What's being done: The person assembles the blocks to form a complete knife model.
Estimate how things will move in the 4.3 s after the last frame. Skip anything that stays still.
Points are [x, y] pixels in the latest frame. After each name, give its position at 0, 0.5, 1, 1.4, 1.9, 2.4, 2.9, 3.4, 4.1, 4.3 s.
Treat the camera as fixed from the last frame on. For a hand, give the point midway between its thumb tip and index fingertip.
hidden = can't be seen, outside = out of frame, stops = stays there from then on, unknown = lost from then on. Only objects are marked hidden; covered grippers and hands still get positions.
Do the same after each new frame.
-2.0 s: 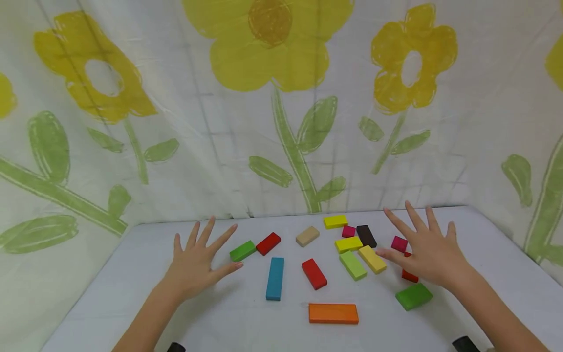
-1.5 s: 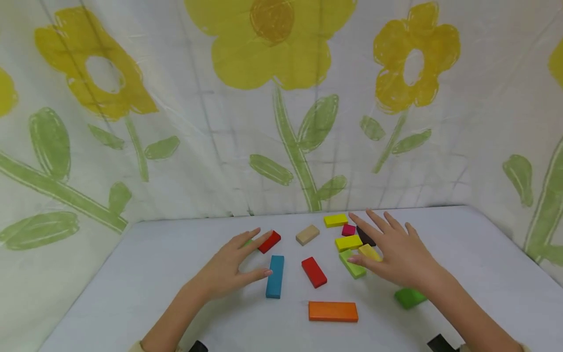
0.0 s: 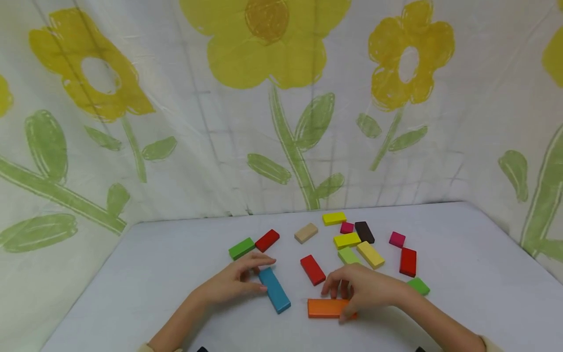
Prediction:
long blue block: [274, 289] [272, 288] [256, 280] [253, 276] [250, 269] stops
long orange block: [333, 308] [326, 302] [314, 298] [304, 285] [300, 265] [293, 266] stops
red block: [312, 270] [312, 270] [312, 270] [304, 258] [296, 246] [296, 244] stops
left hand: [268, 275] [263, 285] [248, 279] [244, 276] [244, 269] stops
right hand: [327, 305] [324, 300] [311, 298] [301, 286] [298, 267] [296, 266] [295, 265] [293, 265] [294, 251] [291, 246]

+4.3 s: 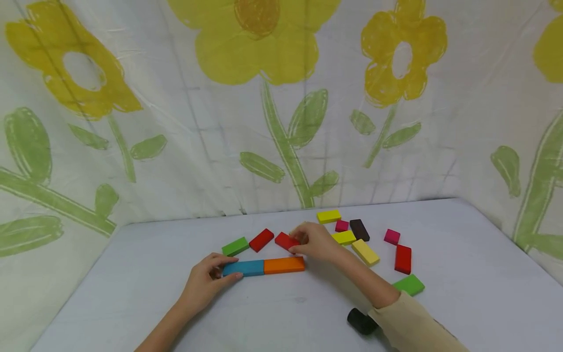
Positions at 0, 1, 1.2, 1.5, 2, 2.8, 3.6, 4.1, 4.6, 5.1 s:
red block: [288, 242] [293, 243] [298, 245] [303, 246] [307, 248] [317, 254] [318, 261] stops
right hand: [286, 245] [289, 243] [294, 245] [300, 247] [300, 248] [307, 256] [309, 263] stops

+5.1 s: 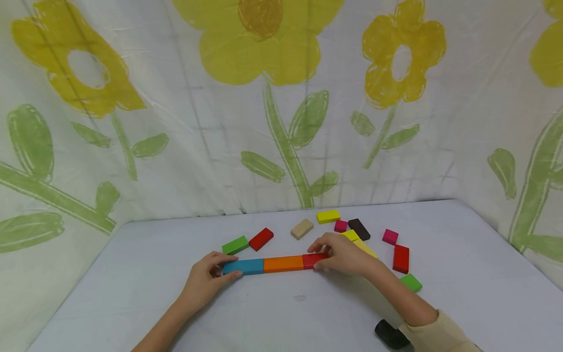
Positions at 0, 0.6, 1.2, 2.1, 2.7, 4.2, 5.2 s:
right hand: [308, 260] [322, 253] [335, 258] [340, 260] [339, 259] [336, 258] [360, 251]

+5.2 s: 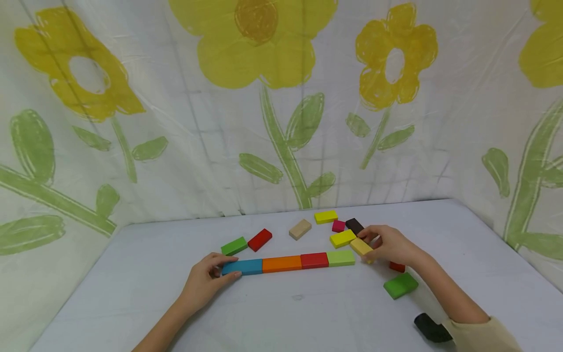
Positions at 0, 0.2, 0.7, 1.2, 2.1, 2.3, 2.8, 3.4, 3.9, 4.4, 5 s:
right hand: [357, 250] [360, 252] [364, 254] [363, 255] [362, 256] [362, 257] [362, 256] [362, 257] [363, 254] [378, 259] [392, 277]

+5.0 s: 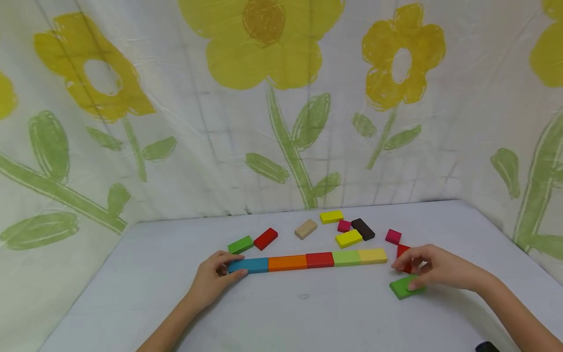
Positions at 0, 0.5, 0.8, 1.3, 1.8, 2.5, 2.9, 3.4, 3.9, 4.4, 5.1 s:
green block: [407, 286] [408, 288] [407, 288] [407, 286] [397, 281] [358, 268] [341, 266] [318, 264] [303, 268] [295, 277] [297, 280]
right hand: [397, 278] [401, 287] [401, 288] [402, 285] [390, 281] [351, 270] [333, 269] [310, 266] [295, 269] [287, 277] [288, 282]

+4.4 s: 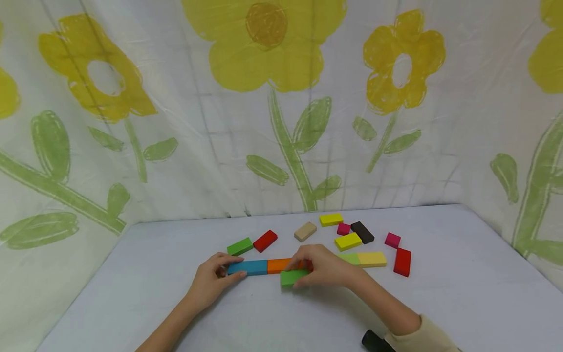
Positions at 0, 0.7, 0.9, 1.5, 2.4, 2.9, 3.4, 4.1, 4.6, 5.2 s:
right hand: [286, 279] [287, 284] [290, 283] [292, 279] [293, 277] [298, 268] [315, 248] [337, 241] stops

